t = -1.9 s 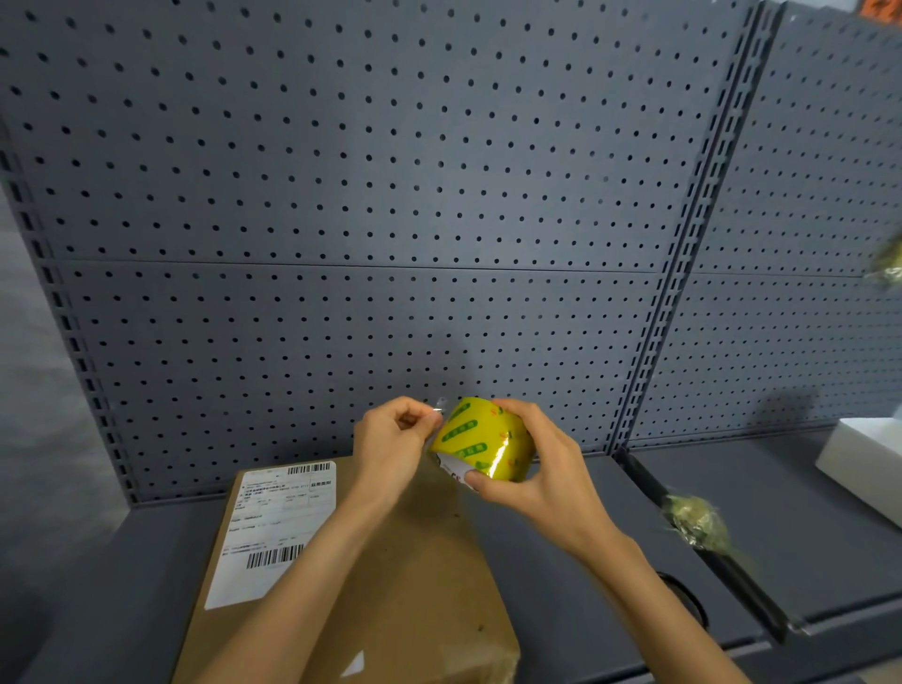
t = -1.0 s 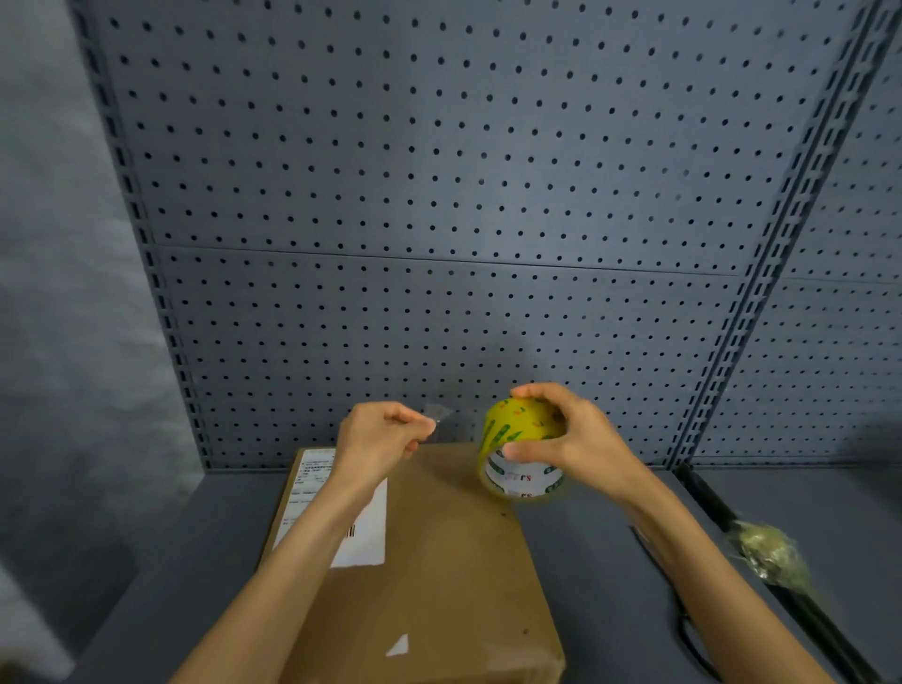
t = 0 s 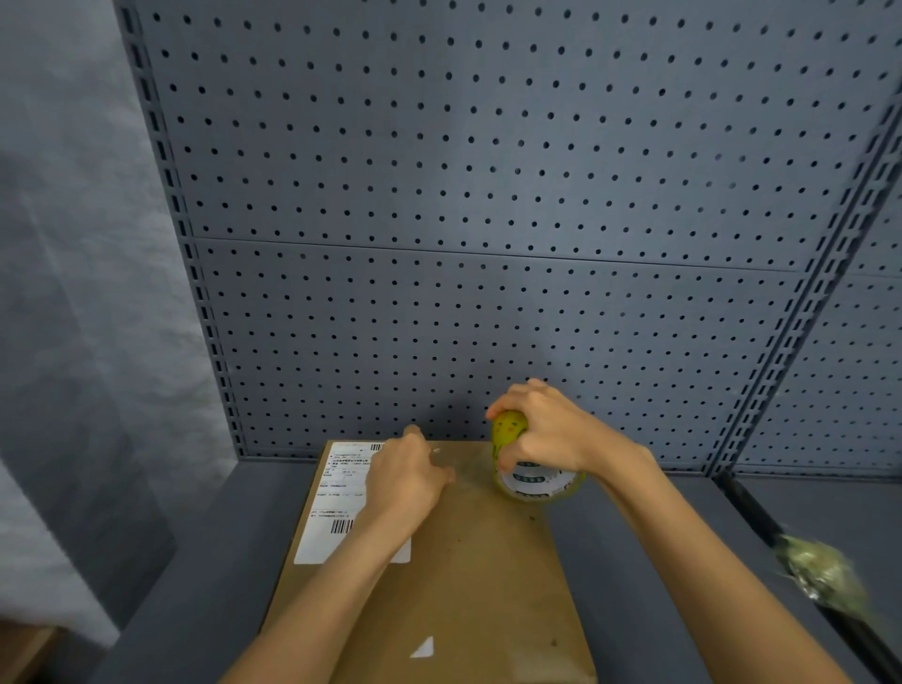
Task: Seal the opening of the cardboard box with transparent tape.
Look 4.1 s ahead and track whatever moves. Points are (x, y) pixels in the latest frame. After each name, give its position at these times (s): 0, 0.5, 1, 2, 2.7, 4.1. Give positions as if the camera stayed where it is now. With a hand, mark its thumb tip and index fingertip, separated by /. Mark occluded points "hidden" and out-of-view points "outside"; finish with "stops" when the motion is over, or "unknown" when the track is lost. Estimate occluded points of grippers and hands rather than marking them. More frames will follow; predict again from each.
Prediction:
left hand: (444, 461)/(421, 448) (447, 472)/(432, 463) (495, 491)/(473, 440) (489, 499)/(472, 447) (502, 504)/(489, 453) (525, 420)/(534, 438)
right hand: (494, 464)/(484, 413) (489, 469)/(479, 418) (493, 467)/(481, 409) (586, 443)/(550, 393) (588, 442)/(550, 393) (572, 445)/(555, 393)

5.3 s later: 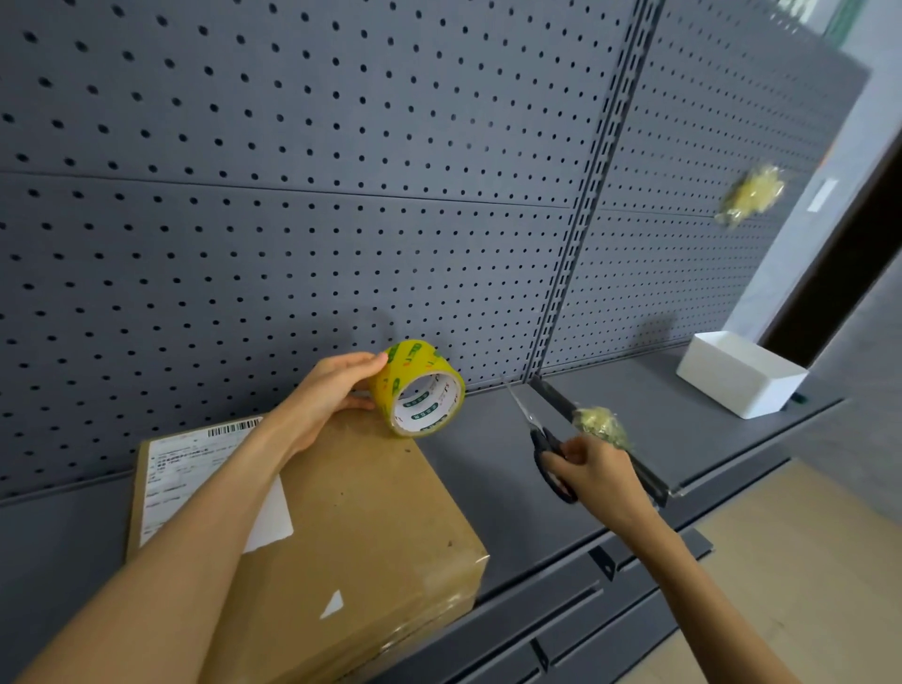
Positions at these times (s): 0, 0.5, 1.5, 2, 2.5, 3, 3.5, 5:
yellow roll of transparent tape: (419, 388) (424, 389) (424, 390) (424, 390) (422, 390) (423, 391) (415, 390) (479, 412)
black-handled scissors: (544, 444) (490, 493) (451, 480) (450, 478) (436, 468) (429, 460) (417, 456) (486, 473)
left hand: (390, 355)/(405, 372) (396, 362)/(408, 376) (395, 359)/(406, 376) (394, 359)/(405, 375) (394, 360)/(405, 374) (395, 360)/(405, 376) (389, 363)/(398, 378) (492, 421)/(481, 419)
right hand: (539, 456)/(562, 469) (465, 519)/(519, 505) (413, 492)/(469, 511) (411, 491)/(466, 509) (398, 479)/(457, 494) (390, 468)/(445, 481) (381, 467)/(435, 469) (519, 477)/(519, 467)

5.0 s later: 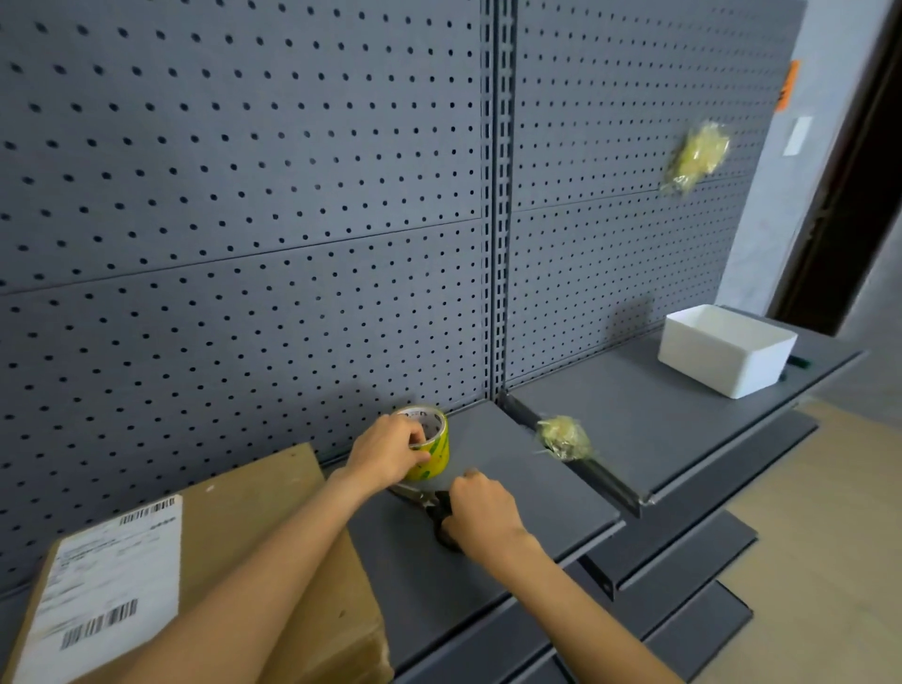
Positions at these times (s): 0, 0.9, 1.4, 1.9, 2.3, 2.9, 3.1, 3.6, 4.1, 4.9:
yellow roll of transparent tape: (421, 443) (411, 444) (411, 444) (411, 444) (411, 444) (411, 444) (411, 444) (411, 444) (411, 444) (380, 422)
black-handled scissors: (435, 508) (392, 527) stops
cardboard box with shipping label: (211, 585) (211, 585) (211, 585) (211, 585) (211, 585) (197, 637) (198, 617) (197, 591) stops
left hand: (430, 452)/(419, 452) (159, 566)/(167, 537) (153, 542)/(170, 508) (149, 523)/(167, 483) (153, 520)/(177, 484) (208, 536)/(222, 483) (205, 524)/(220, 473) (209, 504)/(225, 464) (219, 473)/(222, 482) (258, 445)/(263, 435)
right hand: (458, 510)/(461, 497) (320, 453)/(310, 441) (210, 539)/(200, 492) (206, 554)/(221, 481) (216, 560)/(217, 504) (230, 550)/(249, 497) (230, 532)/(251, 467) (237, 512)/(252, 466) (269, 519)/(272, 479) (380, 435)/(384, 423)

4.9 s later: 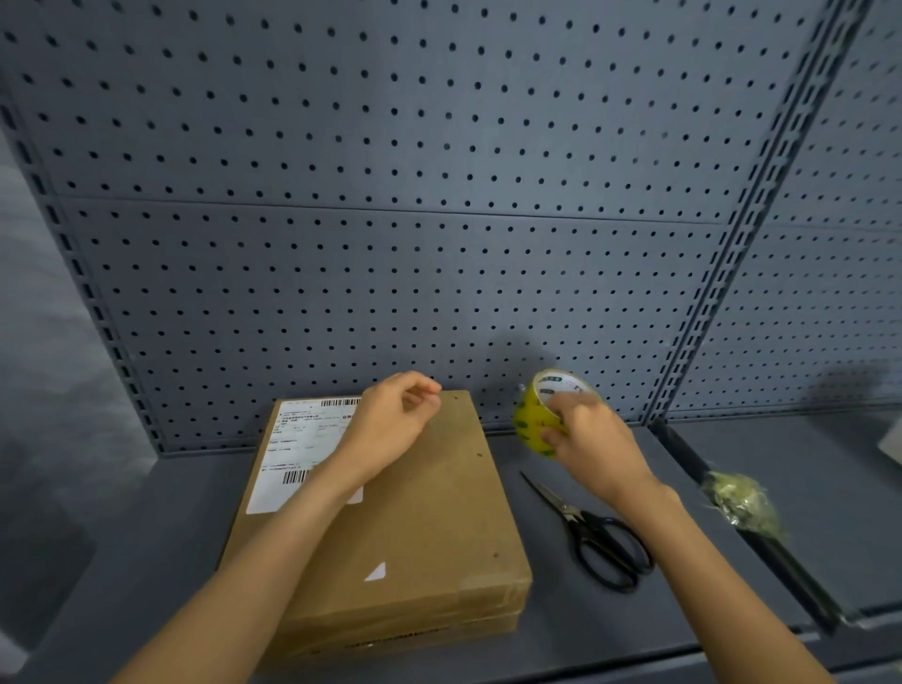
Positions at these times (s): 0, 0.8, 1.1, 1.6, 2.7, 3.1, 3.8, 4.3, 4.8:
yellow roll of transparent tape: (552, 412) (472, 410) (475, 414) (493, 409) (502, 443) (474, 446) (463, 452) (463, 450) (456, 435)
left hand: (437, 396)/(442, 387) (449, 389)/(444, 393) (448, 386)/(443, 394) (450, 387)/(445, 399) (397, 428)/(389, 441) (388, 449)/(376, 456) (390, 448)/(361, 433) (411, 465)/(395, 416) (439, 490)/(413, 427)
right hand: (549, 425)/(552, 413) (466, 422)/(482, 419) (462, 424)/(488, 428) (477, 392)/(497, 404) (443, 404)/(488, 411) (426, 408)/(449, 404) (433, 408)/(440, 411) (432, 410)/(441, 412) (428, 424)/(444, 368)

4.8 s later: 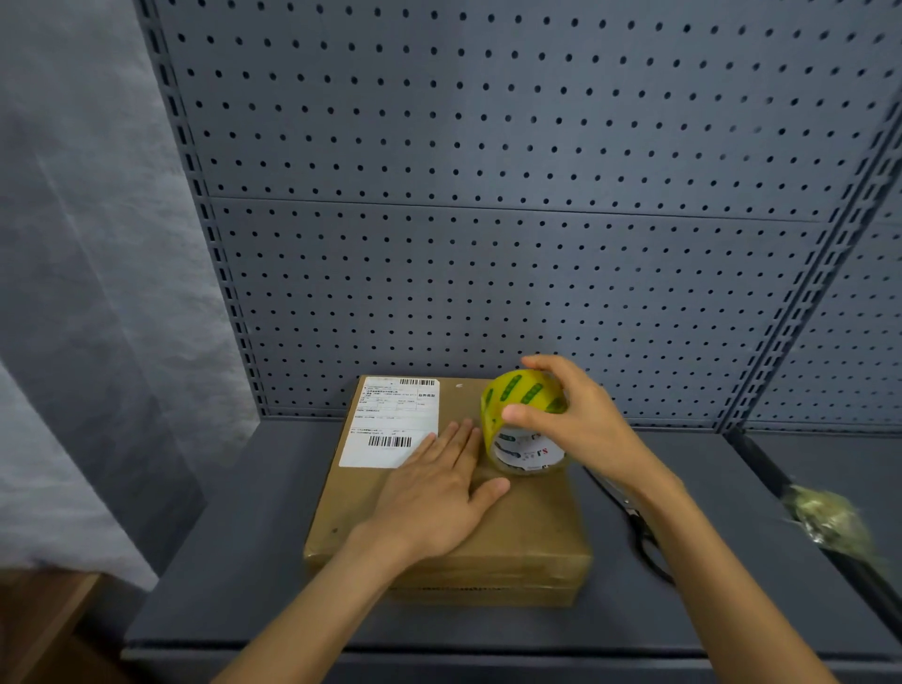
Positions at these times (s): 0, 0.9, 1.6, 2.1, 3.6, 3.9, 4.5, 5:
yellow roll of transparent tape: (526, 422) (535, 429) (527, 430) (533, 430) (551, 428) (562, 423) (569, 430) (568, 430)
black-handled scissors: (637, 526) (637, 526) (637, 526) (637, 526) (637, 526) (637, 526) (647, 525) (658, 460)
left hand: (506, 472)/(483, 414) (508, 472)/(484, 416) (512, 477)/(493, 419) (513, 477)/(497, 422) (535, 403)/(537, 416) (547, 395)/(553, 404) (564, 393)/(577, 412) (565, 392)/(573, 416)
right hand: (500, 408)/(516, 360) (572, 408)/(515, 364) (563, 411)/(507, 367) (566, 406)/(511, 366) (584, 427)/(553, 368) (577, 414)/(574, 355) (650, 540)/(673, 544) (657, 476)/(677, 478)

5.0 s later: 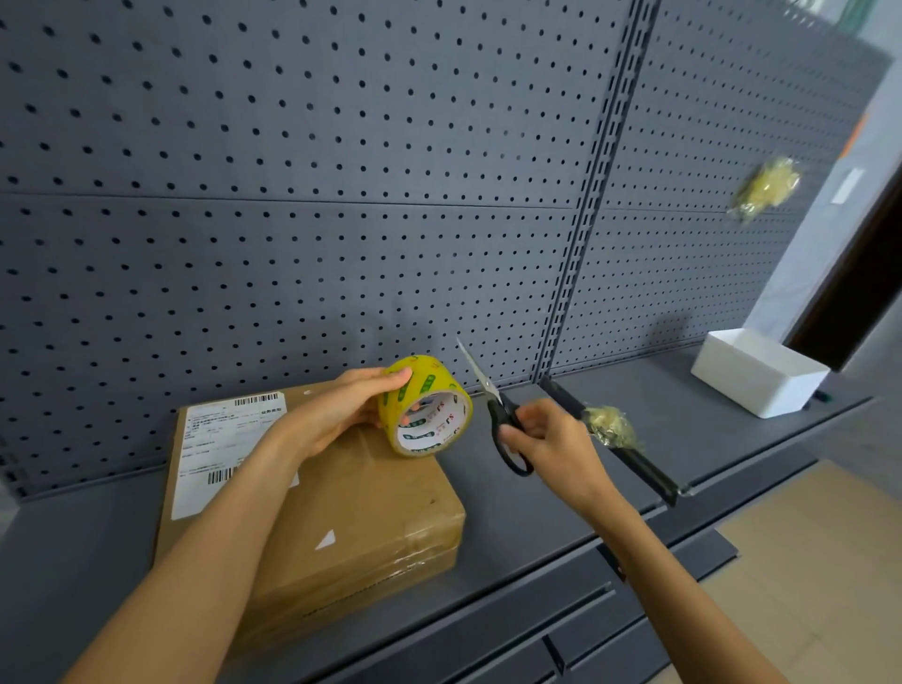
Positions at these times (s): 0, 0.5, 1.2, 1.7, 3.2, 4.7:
yellow roll of transparent tape: (424, 406) (431, 404) (428, 407) (429, 407) (423, 400) (502, 403)
black-handled scissors: (500, 412) (464, 488) (449, 513) (441, 498) (414, 485) (513, 474)
left hand: (416, 372)/(426, 393) (421, 367)/(430, 385) (418, 368)/(429, 383) (419, 370)/(430, 381) (412, 370)/(424, 385) (510, 415)/(491, 417)
right hand: (501, 426)/(516, 423) (439, 513)/(499, 502) (416, 534)/(494, 528) (404, 510)/(474, 523) (382, 494)/(453, 502) (528, 482)/(530, 479)

